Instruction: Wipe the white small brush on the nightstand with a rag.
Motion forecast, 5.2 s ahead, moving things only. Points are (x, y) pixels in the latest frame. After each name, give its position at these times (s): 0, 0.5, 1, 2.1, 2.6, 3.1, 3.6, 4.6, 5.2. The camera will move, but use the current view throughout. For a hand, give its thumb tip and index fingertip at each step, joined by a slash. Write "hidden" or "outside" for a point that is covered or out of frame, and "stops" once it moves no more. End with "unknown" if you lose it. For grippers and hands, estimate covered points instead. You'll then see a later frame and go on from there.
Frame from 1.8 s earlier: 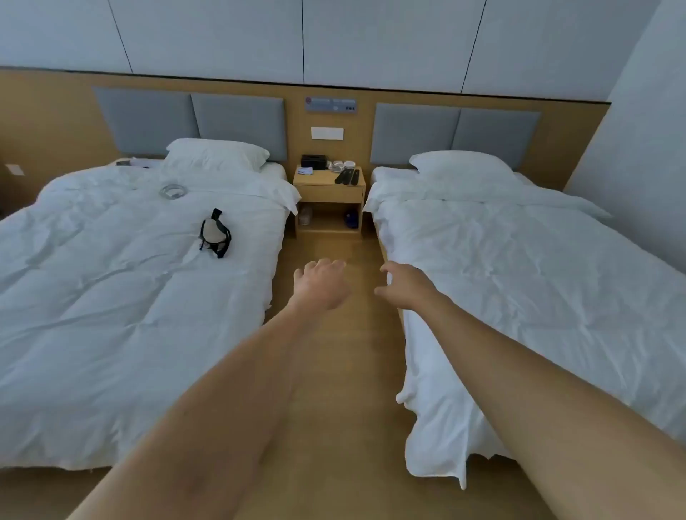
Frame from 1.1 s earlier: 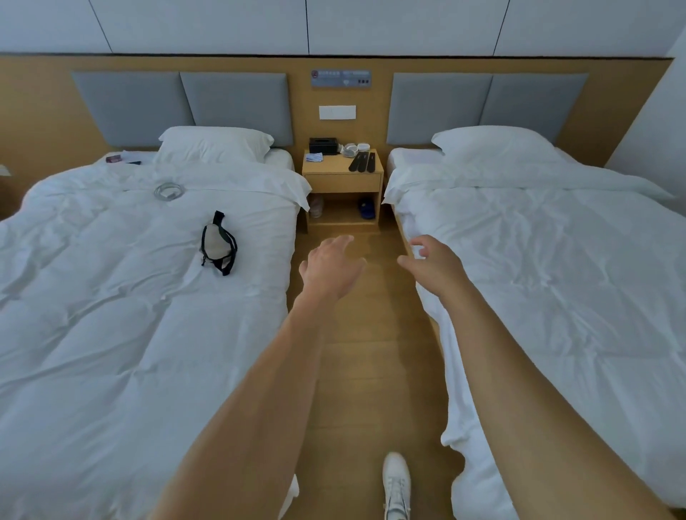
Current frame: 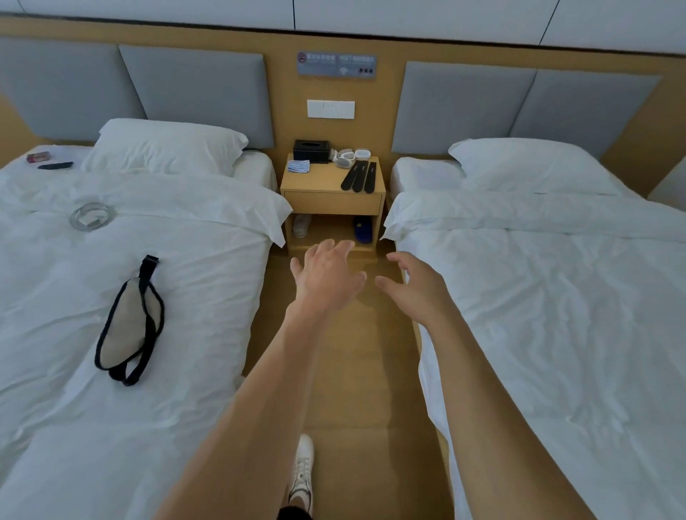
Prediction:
blue and white zigzag rag: (298, 166) (298, 166) (298, 166) (298, 166) (298, 166) (298, 166) (298, 164) (312, 168) (325, 103)
small white scrub brush: (343, 163) (343, 163) (343, 163) (343, 163) (343, 163) (343, 163) (343, 163) (340, 161) (335, 111)
left hand: (363, 269)/(351, 239) (330, 190)/(324, 168) (340, 153)/(335, 137) (340, 120)/(337, 112) (328, 125)/(324, 121) (318, 151)/(313, 150) (307, 167)/(306, 165) (307, 167)/(309, 165) (321, 101)/(318, 98)
right hand: (374, 274)/(387, 250) (341, 184)/(353, 172) (352, 149)/(360, 142) (349, 115)/(354, 113) (339, 119)/(342, 120) (349, 147)/(349, 150) (351, 159)/(351, 161) (341, 161)/(343, 161) (334, 111)/(336, 115)

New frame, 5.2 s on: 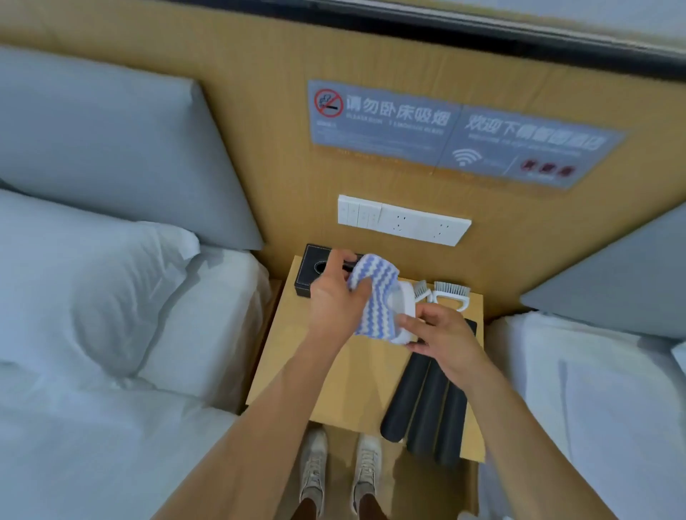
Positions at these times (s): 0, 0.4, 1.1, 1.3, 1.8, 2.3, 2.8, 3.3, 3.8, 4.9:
blue and white zigzag rag: (375, 296) (387, 253) (393, 213) (387, 217) (412, 199) (389, 203) (374, 266) (359, 224) (342, 174) (387, 156)
small white scrub brush: (402, 311) (411, 267) (418, 237) (416, 237) (428, 226) (413, 227) (438, 191) (414, 184) (402, 190) (412, 194)
left hand: (365, 277)/(355, 260) (398, 223)/(390, 211) (391, 201)/(396, 187) (386, 210)/(390, 199) (410, 229)/(419, 221) (401, 196)/(424, 179) (405, 235)/(417, 201) (377, 205)/(360, 142) (354, 153)/(365, 112) (381, 203)/(401, 199)
right hand: (397, 318)/(403, 328) (399, 278)/(406, 230) (430, 236)/(421, 196) (427, 236)/(422, 191) (439, 227)/(433, 182) (428, 230)/(419, 182) (449, 186)/(451, 151) (413, 197)/(435, 170) (451, 162)/(393, 177) (423, 213)/(415, 152)

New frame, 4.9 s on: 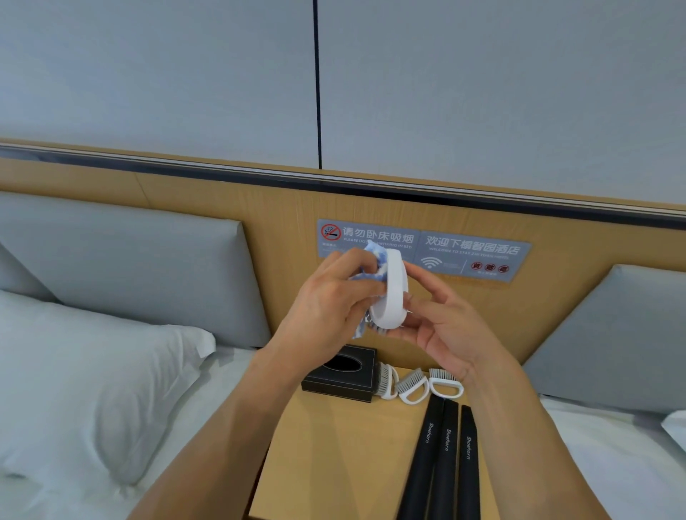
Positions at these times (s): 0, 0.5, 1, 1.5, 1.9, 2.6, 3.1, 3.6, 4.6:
blue and white zigzag rag: (372, 268) (381, 268) (390, 298) (381, 329) (379, 327) (379, 303) (379, 296) (374, 282) (350, 301)
small white scrub brush: (390, 289) (398, 285) (406, 302) (408, 287) (403, 276) (411, 280) (398, 265) (405, 269) (373, 315)
left hand: (370, 294)/(382, 292) (377, 284)/(395, 263) (367, 319)/(397, 325) (386, 336)/(394, 288) (391, 310)/(386, 295) (391, 303)/(387, 265) (391, 270)/(374, 259) (380, 245)/(363, 240) (373, 271)/(371, 265)
right hand: (396, 300)/(388, 265) (400, 300)/(396, 256) (406, 314)/(399, 268) (401, 301)/(403, 260) (397, 292)/(405, 243) (398, 294)/(410, 252) (392, 290)/(402, 235) (394, 287)/(414, 244) (371, 326)/(371, 297)

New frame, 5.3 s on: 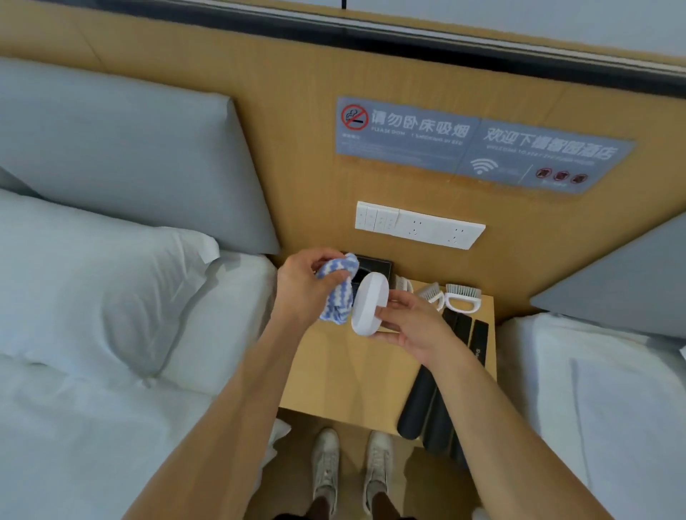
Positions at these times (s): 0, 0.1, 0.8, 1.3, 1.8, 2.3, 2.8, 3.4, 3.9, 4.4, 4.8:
blue and white zigzag rag: (339, 289) (334, 300) (329, 341) (339, 345) (350, 340) (351, 338) (372, 312) (427, 261) (405, 247) (420, 231) (435, 253)
small white scrub brush: (370, 303) (365, 311) (361, 335) (361, 326) stops
small white scrub brush: (432, 295) (432, 295) (432, 295) (432, 295) (432, 295) (425, 301) (437, 307) (434, 289) (428, 268) (439, 256) (456, 247)
left hand: (344, 271)/(344, 262) (333, 281)/(335, 274) (326, 326)/(330, 321) (337, 333)/(339, 328) (346, 326)/(349, 323) (348, 327)/(350, 322) (365, 293)/(363, 289) (442, 260)/(437, 243) (421, 218)/(416, 209) (427, 245)/(426, 202) (437, 272)/(455, 258)
right hand: (372, 311)/(374, 297) (365, 319)/(370, 306) (362, 342)/(367, 337) (362, 333)/(371, 329) (420, 314)/(426, 322) (426, 312)/(435, 315) (435, 318)/(443, 315) (426, 294)/(427, 282) (424, 294)/(417, 277) (440, 268)/(434, 251) (468, 250)/(452, 237)

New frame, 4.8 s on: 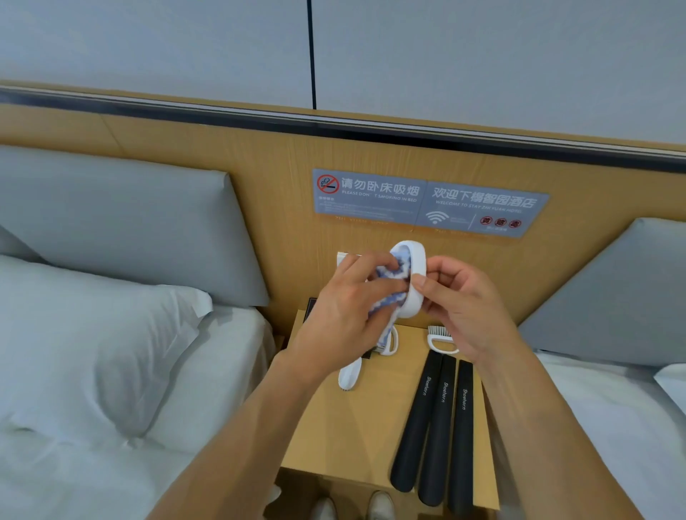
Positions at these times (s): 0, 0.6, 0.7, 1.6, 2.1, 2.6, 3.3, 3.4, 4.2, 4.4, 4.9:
blue and white zigzag rag: (390, 283) (382, 311) (384, 312) (372, 311) (339, 262) (376, 254) (390, 274) (388, 278) (368, 315) (370, 297) (362, 278)
small white scrub brush: (409, 279) (414, 281) (419, 285) (403, 271) (363, 295) (392, 278) (403, 270) (404, 275) (400, 269) (396, 269) (392, 286)
left hand: (393, 298)/(406, 286) (411, 317)/(405, 297) (411, 322)/(411, 300) (386, 292)/(376, 261) (337, 256)/(366, 249) (374, 268)/(383, 247) (375, 272)/(413, 255) (371, 281)/(411, 268) (390, 297)/(384, 272) (391, 269)/(372, 265) (390, 248)/(361, 241)
right hand: (415, 279)/(405, 271) (418, 264)/(408, 245) (419, 268)/(400, 255) (409, 264)/(414, 261) (375, 294)/(363, 295) (387, 283)/(386, 249) (407, 274)/(401, 242) (407, 278)/(399, 251) (395, 285)/(403, 250) (387, 291)/(392, 249) (391, 294)/(395, 245)

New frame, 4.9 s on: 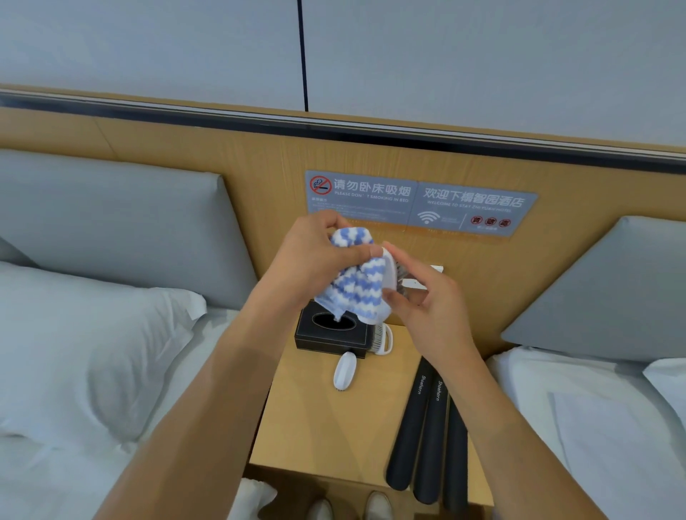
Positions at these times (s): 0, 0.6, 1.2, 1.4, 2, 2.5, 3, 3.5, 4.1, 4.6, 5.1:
blue and white zigzag rag: (354, 277) (377, 323) (345, 330) (340, 337) (323, 366) (331, 384) (340, 382) (356, 382) (370, 380) (366, 376) (376, 340)
small white scrub brush: (384, 284) (394, 300) (382, 348) (379, 363) (371, 378) stops
small white scrub brush: (435, 338) (435, 338) (435, 338) (435, 338) (435, 338) (435, 338) (435, 338) (435, 338) (440, 338) (433, 337) (436, 319)
left hand: (381, 247)/(353, 240) (394, 341)/(388, 304) (345, 331)/(348, 309) (333, 334)/(335, 314) (320, 360)/(314, 347) (326, 381)/(326, 365) (337, 377)/(336, 363) (354, 380)/(353, 366) (371, 375)/(365, 362) (365, 373)/(363, 356) (373, 331)/(369, 313)
right hand: (383, 292)/(386, 243) (393, 317)/(387, 284) (383, 357)/(386, 341) (383, 371)/(385, 361) (375, 385)/(380, 383) (373, 380)/(379, 379) (382, 371)/(388, 371) (450, 359)/(447, 348) (455, 352)/(451, 345) (440, 347)/(439, 341) (439, 320)/(442, 318)

